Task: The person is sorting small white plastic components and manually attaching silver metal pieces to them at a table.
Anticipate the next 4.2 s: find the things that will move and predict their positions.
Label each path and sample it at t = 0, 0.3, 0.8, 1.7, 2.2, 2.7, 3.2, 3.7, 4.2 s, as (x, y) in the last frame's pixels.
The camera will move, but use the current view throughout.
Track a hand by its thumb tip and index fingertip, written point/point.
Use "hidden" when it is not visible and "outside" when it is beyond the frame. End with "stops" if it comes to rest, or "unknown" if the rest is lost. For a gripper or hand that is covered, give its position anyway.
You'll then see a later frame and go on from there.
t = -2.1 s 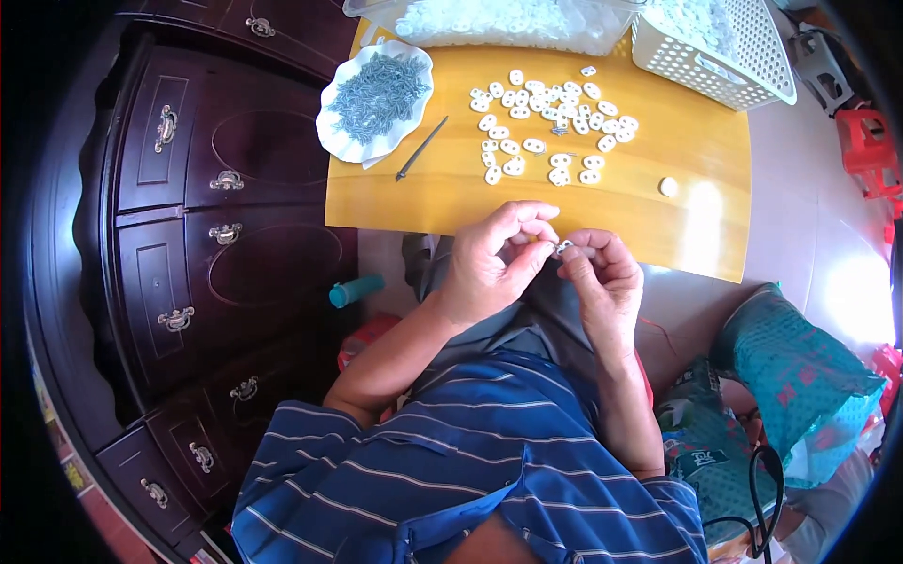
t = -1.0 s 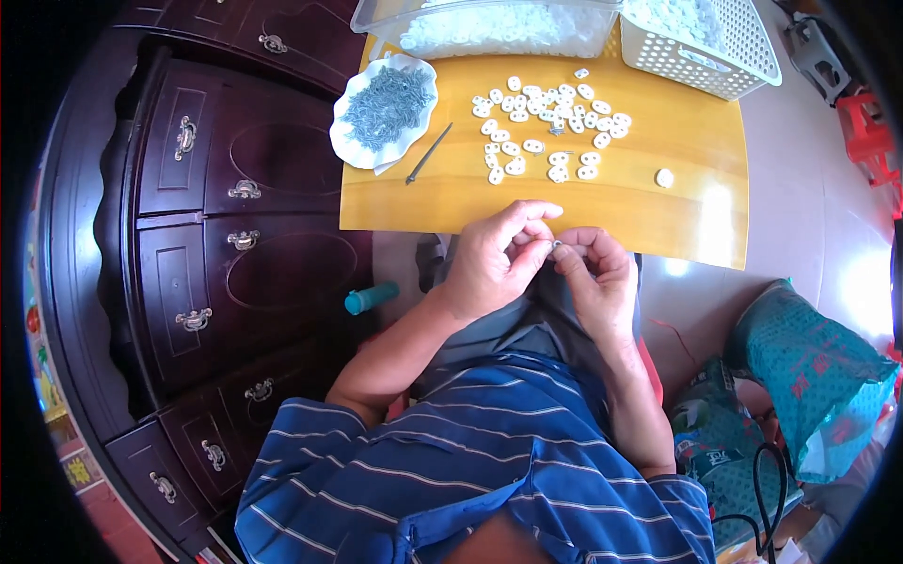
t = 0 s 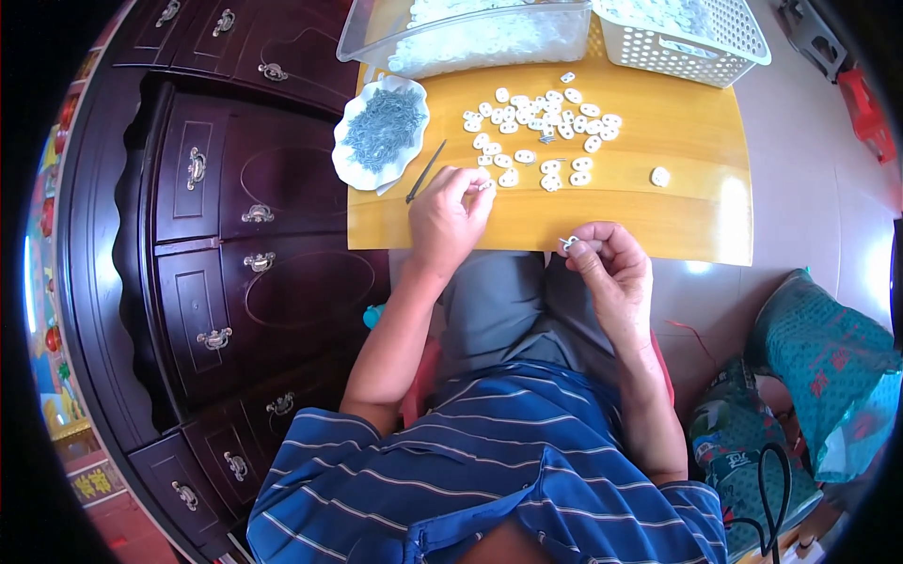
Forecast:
white oval two-hole plastic piece: (483, 183) (487, 192) (506, 206) (547, 237) stops
left hand: (489, 187)/(481, 183) (490, 190)/(480, 189) (494, 197)/(489, 189) (541, 250)/(551, 225) unknown
right hand: (576, 246)/(574, 236) (575, 246)/(572, 238) (573, 247)/(571, 239) (571, 248)/(570, 237) (569, 248)/(567, 239) (566, 250)/(564, 241) (564, 252)/(564, 243) (560, 253)/(555, 247) (562, 253)/(557, 253)

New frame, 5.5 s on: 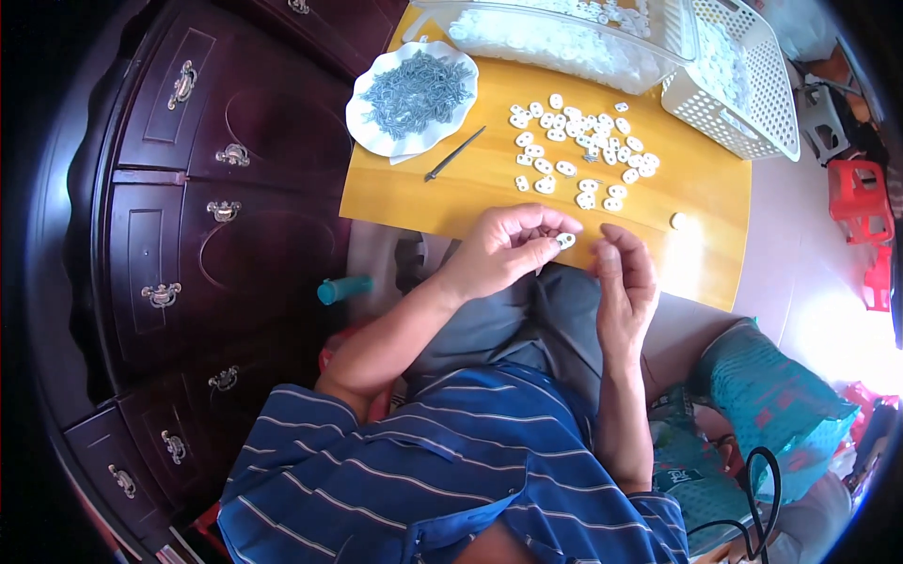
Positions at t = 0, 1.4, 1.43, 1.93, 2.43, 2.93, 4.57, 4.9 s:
thin dark metal pick tool: (454, 154) (455, 169) (454, 172) (558, 279) (558, 279) (556, 275) (554, 266) (513, 206)
white oval two-hole plastic piece: (564, 241) (570, 258) (572, 259) (588, 264) (583, 267) (577, 269) (591, 264) hidden
left hand: (556, 245)/(572, 231) (445, 170)/(442, 172) (443, 171)/(441, 174) (539, 289)/(560, 273) (541, 284)/(568, 266) (543, 281)/(564, 267) (536, 269)/(558, 261) (507, 210)/(513, 205)
right hand: (608, 248)/(604, 231) (577, 263)/(567, 257) (579, 263)/(569, 258) (601, 263)/(590, 250) (597, 264)/(587, 253) (587, 268)/(576, 255) (600, 264)/(593, 259) (603, 264)/(596, 259)

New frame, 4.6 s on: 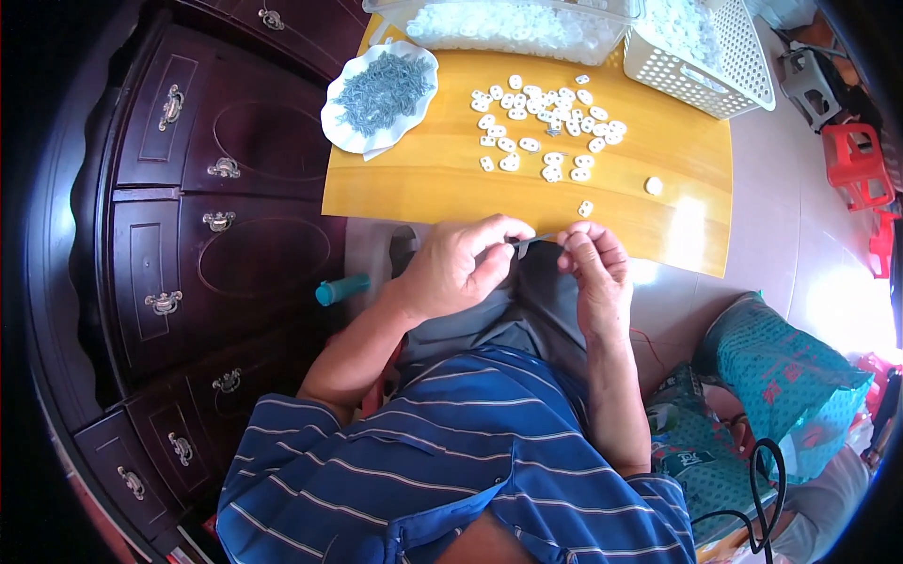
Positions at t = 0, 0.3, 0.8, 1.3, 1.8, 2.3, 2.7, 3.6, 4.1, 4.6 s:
thin dark metal pick tool: (522, 241) (480, 188) (482, 163) (473, 160) stops
white oval two-hole plastic piece: (563, 237) hidden hidden hidden hidden (525, 280) (557, 248) (620, 181) stops
small silver metal pin: hidden hidden hidden hidden hidden hidden (506, 251) (511, 261) (520, 270) (519, 267)
left hand: (504, 245)/(526, 236) (475, 192)/(479, 186) (477, 164)/(478, 159) (522, 251)/(532, 233) (528, 267)/(535, 257) (517, 267)/(514, 265) (500, 253)/(495, 253) (504, 261)/(500, 261) (512, 268)/(508, 267) (511, 266)/(509, 267)
right hand: (572, 236)/(565, 232) (576, 236)/(569, 232) (563, 241)/(558, 238) (545, 256)/(543, 248) (542, 263)/(554, 242) (532, 267)/(539, 253) (597, 220)/(599, 215) (598, 208)/(604, 201) (585, 214)/(600, 214) (579, 222)/(591, 224)

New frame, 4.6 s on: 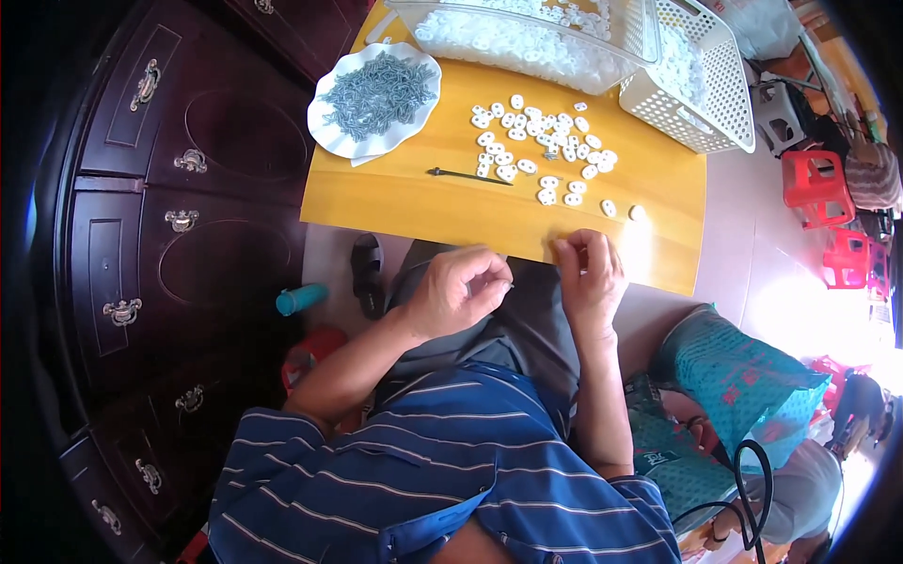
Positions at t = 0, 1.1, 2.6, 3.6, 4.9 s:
small white plastic core piece: hidden (547, 277) (587, 267) stops
white oval two-hole plastic piece: (573, 199) (573, 199) (573, 199) hidden (578, 257)
small silver metal pin: (511, 285) (543, 271) (578, 261) (589, 258) (585, 258)
left hand: (503, 284)/(500, 285) (536, 268)/(536, 268) (535, 226)/(541, 215) (569, 234)/(569, 232) (570, 256)/(577, 245)
right hand: (565, 242)/(577, 245) (549, 281)/(551, 268) (586, 270)/(593, 264) (598, 267)/(596, 256) (594, 269)/(593, 258)

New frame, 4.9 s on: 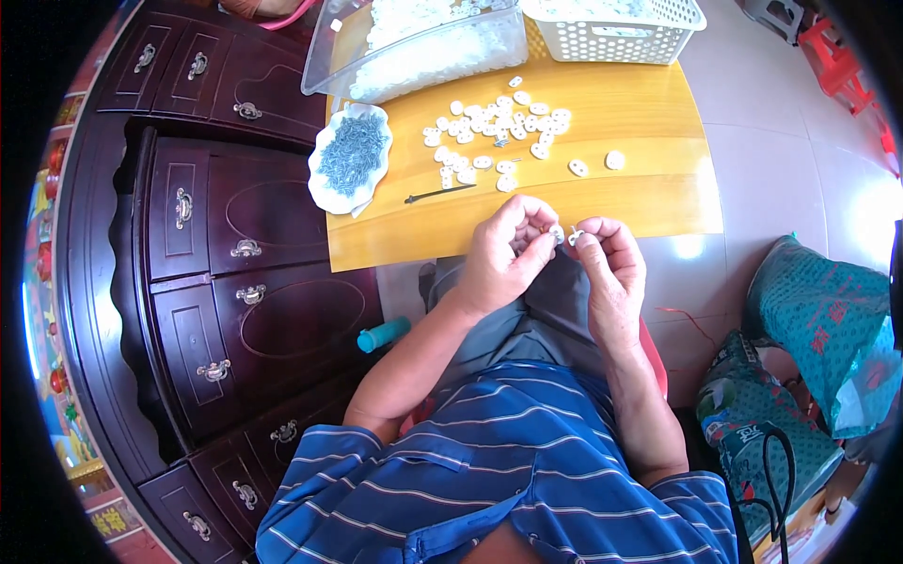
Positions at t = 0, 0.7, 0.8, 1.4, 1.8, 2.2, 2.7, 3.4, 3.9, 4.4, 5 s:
small white plastic core piece: (574, 237) (564, 241) (565, 240) (554, 244) (557, 243) (560, 243) (558, 244) hidden hidden hidden hidden
left hand: (553, 234)/(556, 220) (546, 226)/(556, 215) (546, 226)/(555, 214) (547, 230)/(555, 226) (548, 234)/(554, 222) (566, 254)/(571, 222) (560, 254)/(567, 227) (560, 243)/(558, 205) (557, 247)/(560, 207) (559, 256)/(563, 221) (546, 256)/(553, 237)
right hand: (585, 238)/(582, 228) (571, 245)/(570, 233) (571, 244)/(570, 233) (564, 247)/(567, 232) (558, 249)/(561, 233) (571, 240)/(569, 232) (577, 235)/(564, 235) (579, 234)/(567, 236) (577, 235)/(565, 238) (575, 236)/(562, 243) (563, 242)/(555, 249)

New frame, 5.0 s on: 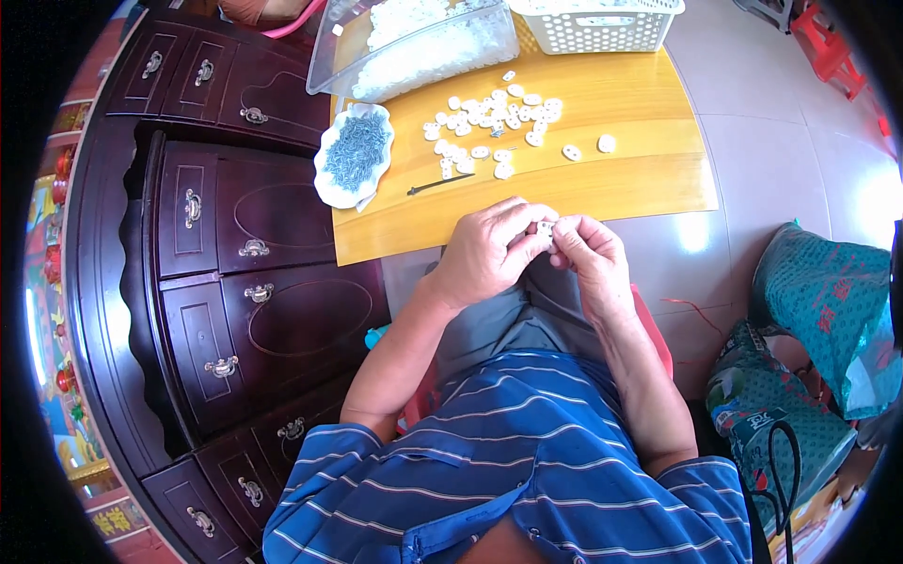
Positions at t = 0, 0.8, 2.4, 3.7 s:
white oval two-hole plastic piece: (545, 228) (547, 224) (603, 176) (592, 171)
white oval two-hole plastic piece: (545, 230) (546, 227) (605, 178) hidden
left hand: (543, 239)/(549, 219) (548, 234)/(552, 217) (515, 189)/(509, 169) (519, 230)/(510, 208)
right hand: (559, 225)/(552, 233) (561, 224)/(554, 232) (619, 168)/(625, 169) (538, 183)/(525, 169)

